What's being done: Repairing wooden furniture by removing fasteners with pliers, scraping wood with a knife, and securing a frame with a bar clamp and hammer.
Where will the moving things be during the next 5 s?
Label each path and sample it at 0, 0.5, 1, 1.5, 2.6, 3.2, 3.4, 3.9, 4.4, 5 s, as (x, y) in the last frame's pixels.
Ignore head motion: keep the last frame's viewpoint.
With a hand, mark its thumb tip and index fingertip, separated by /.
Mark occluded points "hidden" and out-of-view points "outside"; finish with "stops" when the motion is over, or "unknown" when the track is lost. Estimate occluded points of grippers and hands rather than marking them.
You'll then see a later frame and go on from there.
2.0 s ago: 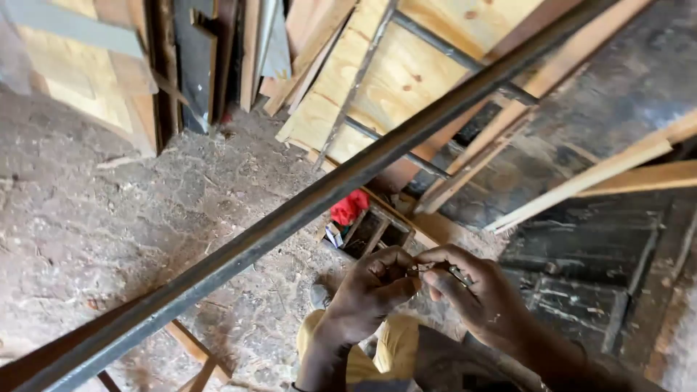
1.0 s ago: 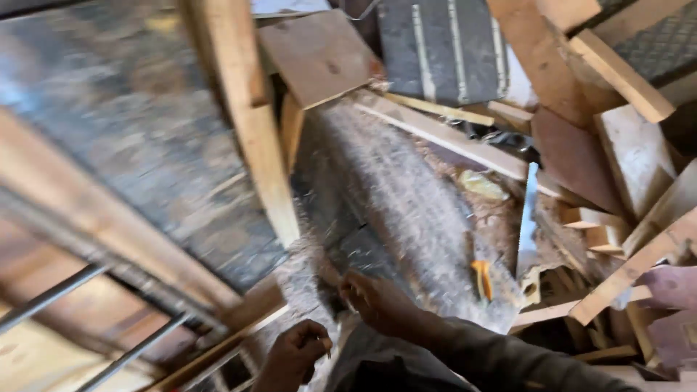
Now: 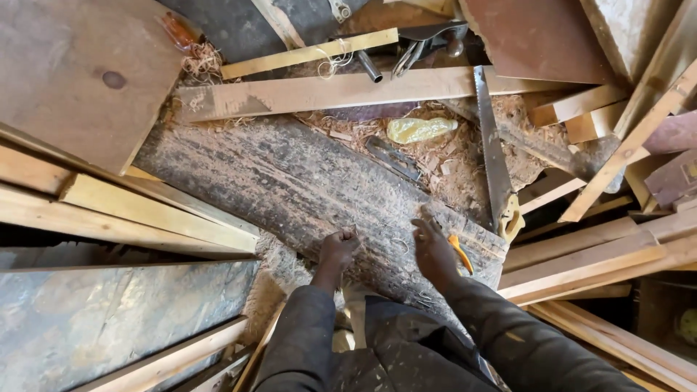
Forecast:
bunch of long steel nails: (427, 216) (420, 221) (415, 225) stops
bunch of small thin nails: (351, 233) (358, 247) (368, 263) (375, 263) (372, 280) (378, 272) (380, 269) (385, 262) (378, 283) hidden
left hand: (358, 240)/(357, 244) (347, 252)/(352, 259) (360, 246)/(375, 243) (363, 246)/(379, 241) (359, 271)/(366, 263) (365, 262)/(370, 258) (380, 257)/(373, 246) (382, 258)/(383, 258) (364, 280)/(359, 282) (388, 316)/(389, 315)
right hand: (414, 235)/(408, 221) (408, 239)/(408, 218) (378, 246)/(376, 246) (390, 256)/(385, 247) (376, 288)/(376, 287) (398, 273)/(397, 277) (407, 264)/(403, 268) (392, 261)/(389, 266) (395, 265)/(389, 266) (401, 289)/(393, 274)

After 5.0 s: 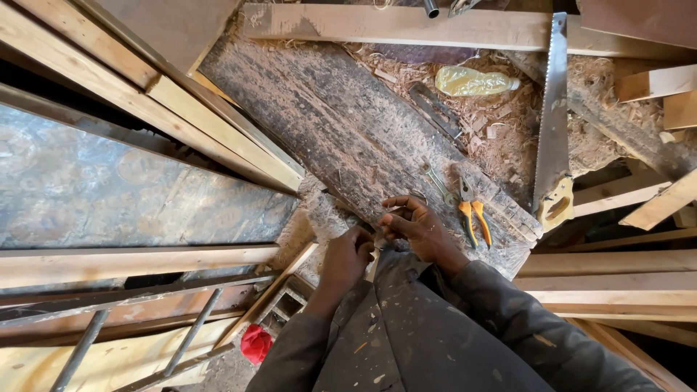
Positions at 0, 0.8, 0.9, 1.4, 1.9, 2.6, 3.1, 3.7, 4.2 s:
orange-handled pliers: (470, 208) (470, 208) (470, 208) (470, 208) (472, 207) (433, 205) (416, 217) (416, 223) (413, 225)
left hand: (371, 242)/(374, 243) (387, 259)/(394, 262) (388, 251)/(395, 253) (404, 239)/(405, 242) (386, 235)/(388, 241) (403, 208)/(404, 219) (388, 209)/(394, 215) (389, 209)/(395, 220) (386, 205)/(391, 225)
right hand: (386, 216)/(386, 204) (407, 242)/(408, 232) (408, 241)/(408, 236) (413, 239)/(417, 223) (466, 231)/(489, 213) (428, 230)/(413, 197) (402, 240)/(401, 231) (403, 239)/(406, 233) (405, 237)/(409, 233)

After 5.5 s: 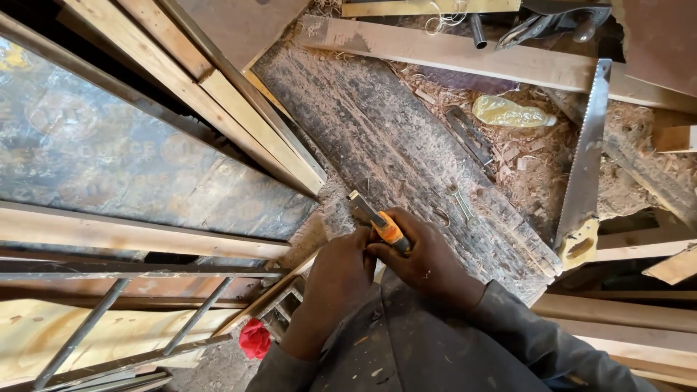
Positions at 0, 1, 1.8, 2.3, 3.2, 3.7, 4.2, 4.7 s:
orange-handled pliers: (384, 225) (466, 191) (447, 213) (420, 239) (427, 265) (431, 268) (432, 267) (449, 198)
left hand: (375, 247)/(373, 246) (373, 245)/(386, 232) (397, 234)/(401, 248) (386, 229)/(397, 242) (409, 251)/(408, 264) (409, 256)/(407, 271) (411, 256)/(413, 268) (389, 249)/(401, 248)
right hand: (365, 247)/(369, 227) (439, 215)/(441, 214) (426, 234)/(424, 229) (403, 269)/(401, 248) (415, 283)/(421, 272) (417, 283)/(426, 289) (413, 278)/(427, 290) (444, 210)/(445, 207)

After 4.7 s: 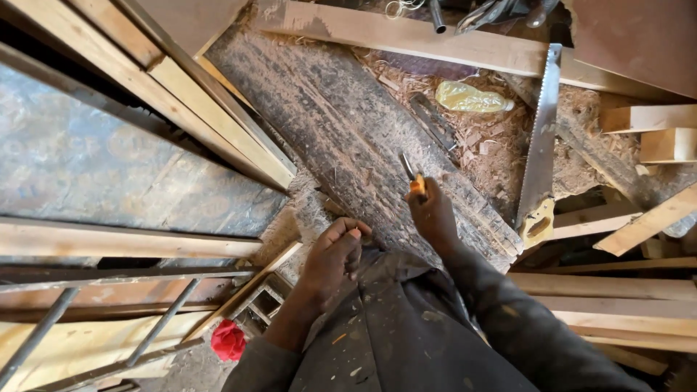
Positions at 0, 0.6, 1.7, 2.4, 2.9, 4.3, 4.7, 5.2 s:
orange-handled pliers: (416, 182) (389, 174) (448, 182) (392, 207) (386, 219) (407, 247) (417, 238) (445, 207)
left hand: (356, 234)/(368, 233) (324, 246)/(332, 249) (409, 247)/(388, 243) (352, 217)/(348, 246) (357, 223)/(352, 248) (385, 236)/(381, 263) (379, 234)/(379, 246) (342, 232)/(362, 228)
right hand: (411, 194)/(412, 191) (395, 188)/(401, 176) (407, 211)/(406, 198) (382, 234)/(363, 205) (374, 247)/(358, 233) (384, 263)/(399, 264) (406, 262)/(419, 263) (437, 220)/(448, 214)

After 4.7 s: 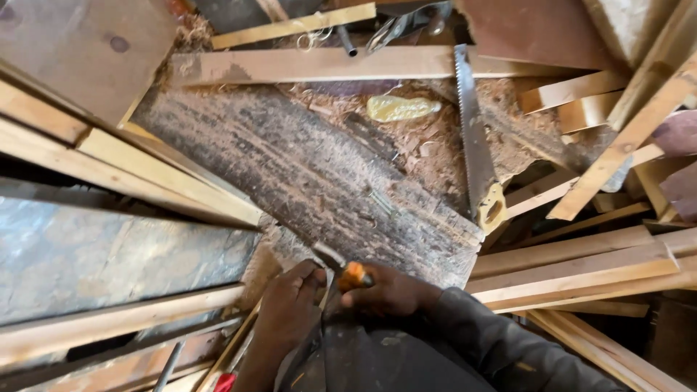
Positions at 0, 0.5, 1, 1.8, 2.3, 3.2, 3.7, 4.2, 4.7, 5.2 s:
orange-handled pliers: (350, 273) (389, 223) (319, 192) (342, 172) (323, 193) (341, 235) (297, 269) (298, 268) (291, 282) (296, 288)
left hand: (317, 274)/(322, 286) (280, 282)/(300, 273) (234, 315)/(243, 328) (229, 305)/(230, 333) (215, 301)/(219, 316) (267, 293)/(275, 304) (293, 284)/(298, 303) (255, 280)/(270, 294) (262, 288)/(280, 286) (275, 286)/(286, 288)
right hand: (341, 300)/(357, 297) (384, 238)/(394, 229) (318, 209)/(325, 197) (343, 190)/(346, 181) (323, 203)/(331, 194) (350, 247)/(345, 237) (298, 285)/(292, 272) (305, 294)/(299, 267) (293, 309)/(286, 288) (301, 316)/(291, 299)

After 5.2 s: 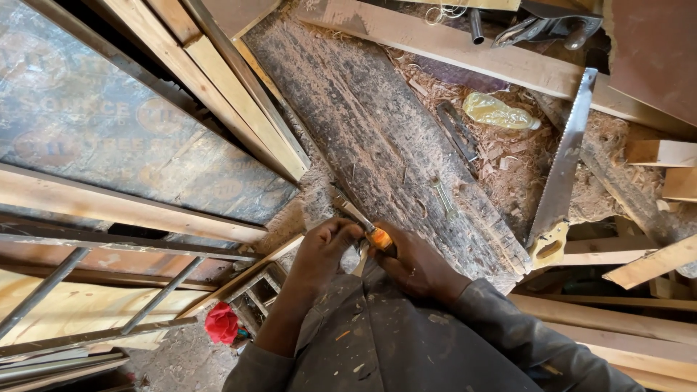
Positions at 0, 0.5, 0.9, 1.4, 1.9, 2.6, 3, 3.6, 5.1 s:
orange-handled pliers: (375, 234) (381, 254) (397, 250) (395, 238) (399, 245) (403, 237) (428, 271) (452, 281) hidden
left hand: (361, 222)/(363, 231) (374, 237)/(354, 251) (387, 240)/(378, 262) (379, 228)/(371, 258) (384, 234)/(379, 262) (384, 218)/(378, 253) (410, 254)/(402, 286) (437, 258)/(425, 292) outside
right hand: (373, 261)/(365, 242) (375, 273)/(378, 270) (381, 253)/(385, 273) (384, 254)/(385, 261) (380, 252)/(388, 275) (394, 256)/(392, 260) (405, 291)/(408, 299) (432, 294)/(436, 297) unknown

